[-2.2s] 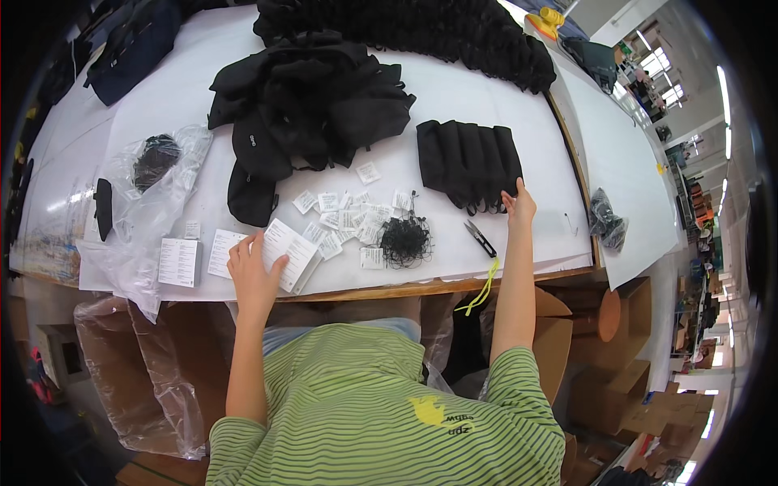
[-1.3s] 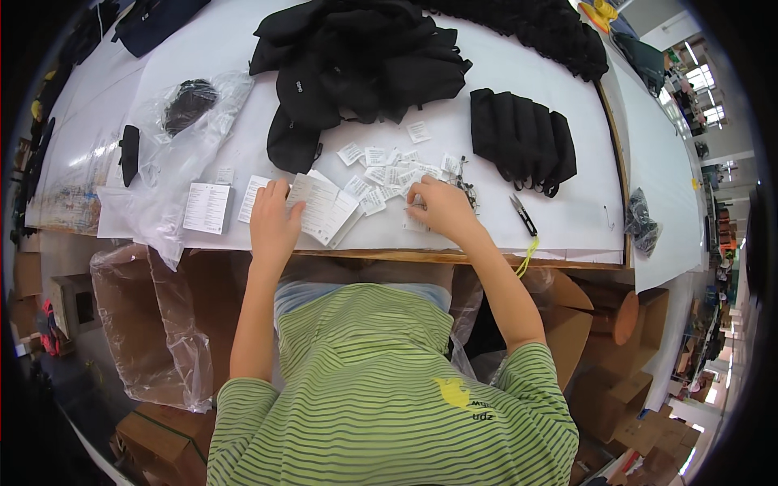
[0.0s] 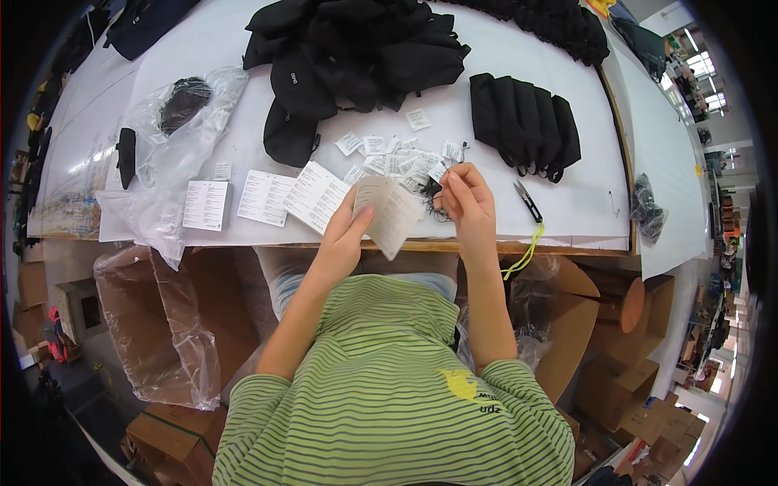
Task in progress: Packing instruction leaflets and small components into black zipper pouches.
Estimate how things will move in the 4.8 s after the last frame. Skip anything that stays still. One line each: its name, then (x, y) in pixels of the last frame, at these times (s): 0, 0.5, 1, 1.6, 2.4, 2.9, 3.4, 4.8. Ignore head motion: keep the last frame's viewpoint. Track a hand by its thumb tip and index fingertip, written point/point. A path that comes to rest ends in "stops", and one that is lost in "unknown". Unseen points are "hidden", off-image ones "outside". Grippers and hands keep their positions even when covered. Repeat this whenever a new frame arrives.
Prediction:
black zipper pouch with white logo: hidden hidden hidden hidden (363, 32) (378, 34) (394, 141) (385, 161)
folded black and white leaflet tag: (387, 215) (376, 218) (379, 225) (383, 251) (393, 240) (402, 219) hidden (391, 244)
black tag string: (452, 168) (403, 200) (398, 206) (395, 220) (405, 228) hidden hidden (394, 209)
left hand: (373, 207)/(375, 184) (389, 217)/(378, 203) (389, 221)/(382, 215) (389, 216)/(387, 221) (343, 22)/(327, 26) (370, 77)/(362, 76) (387, 191)/(394, 181) (370, 202)/(370, 202)
right hand: (452, 174)/(444, 182) (405, 205)/(408, 209) (403, 209)/(408, 208) (399, 224)/(403, 221) (408, 232)/(401, 238) (417, 205)/(410, 208) (398, 202)/(399, 195) (398, 208)/(399, 202)

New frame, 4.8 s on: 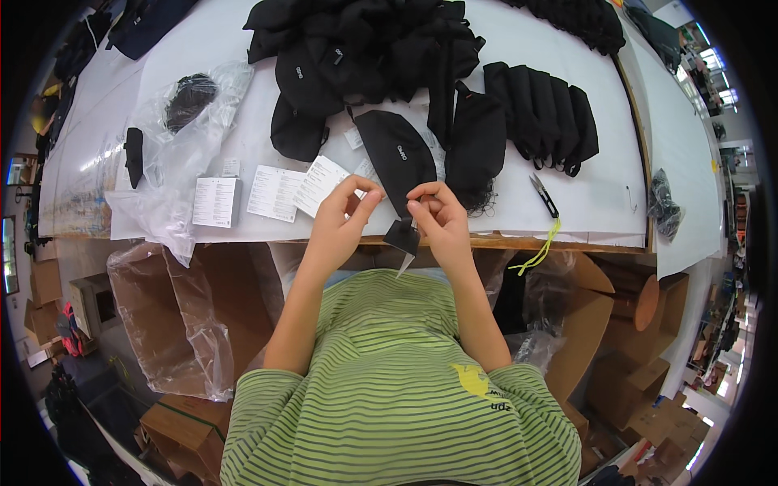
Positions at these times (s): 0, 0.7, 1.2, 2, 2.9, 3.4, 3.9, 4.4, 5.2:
folded black and white leaflet tag: (404, 241) (415, 227) (404, 240) (432, 257) hidden hidden (421, 221) (423, 237) (417, 236)
black tag string: (406, 204) hidden hidden (411, 234) (416, 224) (420, 218) (420, 230) (409, 213) (411, 219)
left hand: (381, 198)/(381, 197) (405, 225)/(401, 218) (402, 216)/(407, 211) (400, 224)/(399, 216) (409, 223)/(408, 217) (389, 207)/(392, 211) (408, 229)/(408, 226) (396, 214)/(397, 215) (407, 226)/(403, 224)
right hand: (410, 203)/(411, 197) (429, 210)/(424, 200) (415, 220)/(415, 224) (423, 219)/(418, 223) (426, 227)/(427, 219) (439, 225)/(438, 214) (435, 228)/(441, 222) (435, 221)/(439, 231) (426, 223)/(423, 230)

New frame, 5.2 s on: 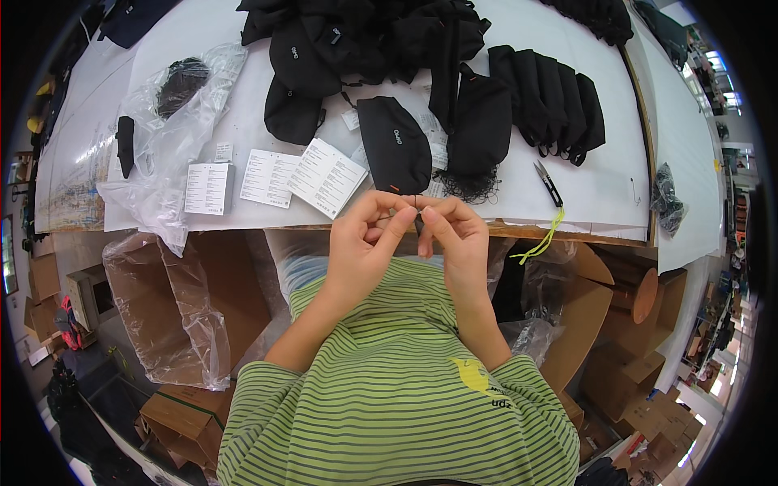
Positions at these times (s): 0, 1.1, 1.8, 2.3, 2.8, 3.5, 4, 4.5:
black zipper pouch with white logo: (394, 145) (394, 153) (385, 171) (378, 211) (385, 228) (364, 234) (380, 264) (387, 275)
folded black and white leaflet tag: (418, 225) hidden hidden hidden hidden (461, 218) (494, 198) (491, 181)
black tag string: (412, 207) hidden hidden hidden hidden (427, 185) (454, 207) hidden
left hand: (407, 214)/(403, 211) (436, 262)/(427, 255) (375, 214)/(380, 186) (371, 234)/(374, 217) (373, 247)/(373, 233) (347, 242)/(335, 234) (366, 272)/(354, 257) (373, 291)/(358, 275)
right hand: (427, 211)/(424, 218) (404, 191)/(420, 196) (438, 204)/(441, 195) (427, 225)/(429, 218) (426, 241)/(424, 233) (463, 202)/(454, 194) (474, 206)/(486, 177) (504, 170)/(481, 176)

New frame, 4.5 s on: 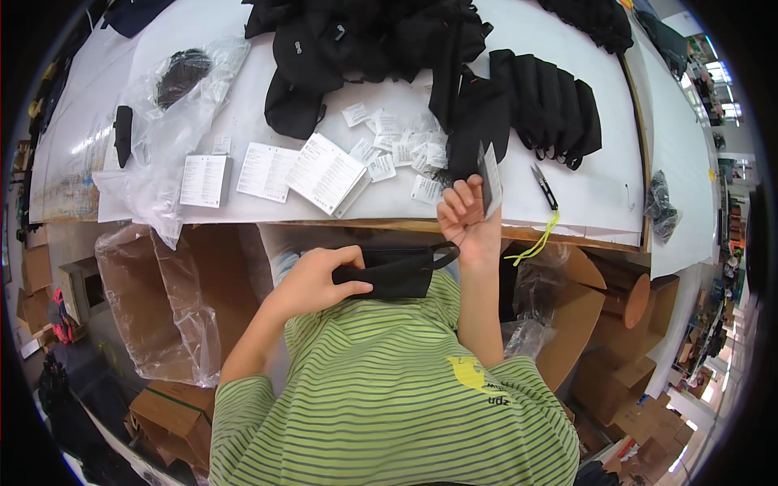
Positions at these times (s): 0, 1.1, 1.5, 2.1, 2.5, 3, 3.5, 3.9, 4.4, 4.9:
black zipper pouch with white logo: (384, 272) (413, 276) (412, 274) (412, 268) (416, 274) (415, 270) (412, 249) (406, 258) (396, 258) (395, 255)
folded black and white leaflet tag: (490, 181) (496, 197) (523, 208) (531, 196) (515, 190) (520, 186) (418, 236) hidden hidden hidden
black tag string: hidden (483, 256) (500, 255) (498, 246) (496, 240) (492, 229) hidden hidden hidden hidden
left hand: (369, 288)/(354, 271) (392, 291)/(388, 273) (392, 285)/(387, 267) (394, 281)/(389, 261) (395, 286)/(392, 266) (398, 281)/(392, 261) (409, 268)/(407, 252) (400, 276)/(399, 262) (397, 187)/(391, 174) (384, 174)/(387, 158)
right hand: (503, 172)/(480, 177) (512, 190)/(488, 202) (532, 201)/(517, 216) (545, 193)/(508, 180) (533, 191)/(491, 192) (531, 186)/(507, 209) (428, 246)/(452, 250) (420, 269)/(423, 258) (419, 282)/(419, 264) (422, 276)/(428, 263)

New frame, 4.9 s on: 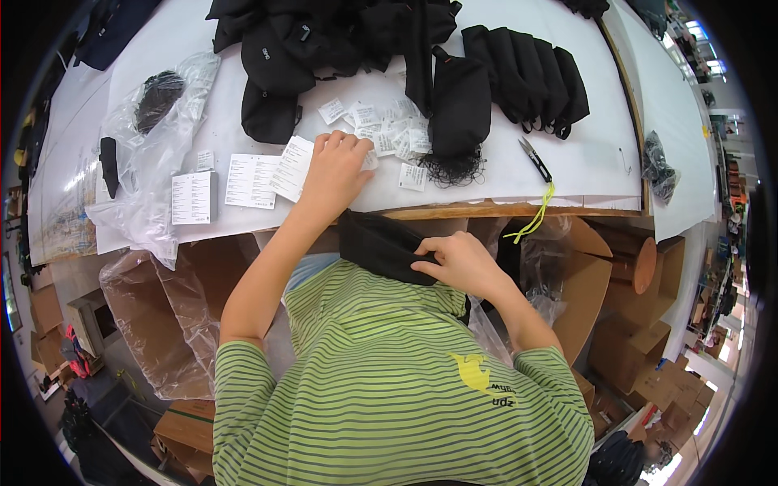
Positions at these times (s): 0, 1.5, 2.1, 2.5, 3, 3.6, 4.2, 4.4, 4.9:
black zipper pouch with white logo: (389, 248) (331, 167) (357, 203) (398, 262) (320, 263) (353, 185) (400, 175) (411, 167) (557, 111)
left hand: (367, 168)/(368, 151) (364, 173)/(353, 155) (394, 192)/(386, 168) (420, 212)/(418, 192) (359, 173)/(377, 173) (329, 164)/(354, 157) (303, 184)/(300, 158) (339, 192)/(336, 181) (325, 186)/(332, 166)
right hand: (418, 266)/(423, 252) (431, 193)/(426, 205) (453, 168)/(437, 181) (453, 146)/(453, 140) (408, 236)/(410, 225) (406, 239)/(405, 211) (435, 196)/(434, 181) (437, 192)/(435, 177) (568, 144)/(566, 133)

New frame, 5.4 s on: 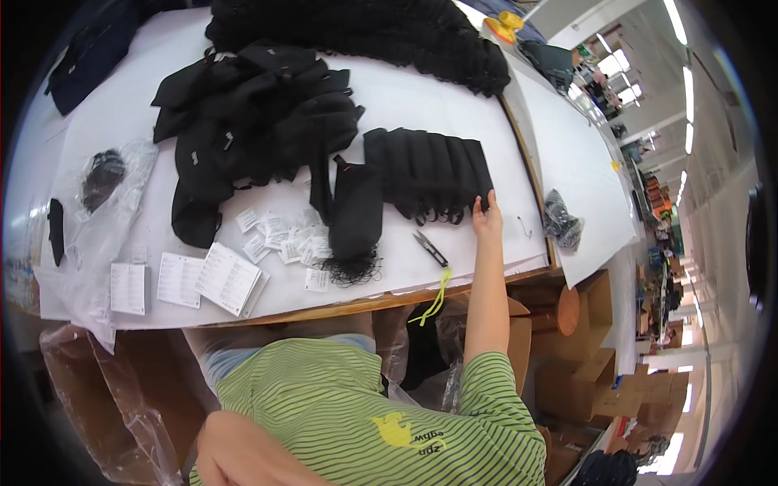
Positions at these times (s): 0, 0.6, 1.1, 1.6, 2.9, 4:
black zipper pouch with white logo: (479, 173) (475, 182) (458, 187) stops
folded black and white leaflet tag: (227, 278) (227, 278) (227, 278) (232, 275) (239, 293) (253, 291)
black tag string: hidden hidden hidden hidden (338, 246) (289, 242)
left hand: outside outside (255, 370)/(277, 339) (231, 284)/(202, 254) (227, 280)/(225, 276) (278, 302)/(249, 268)
right hand: (492, 188)/(486, 190) (479, 192)/(480, 210) (379, 253)/(386, 244) (332, 265)/(334, 255) (354, 199)/(354, 168) (312, 232)/(309, 182)

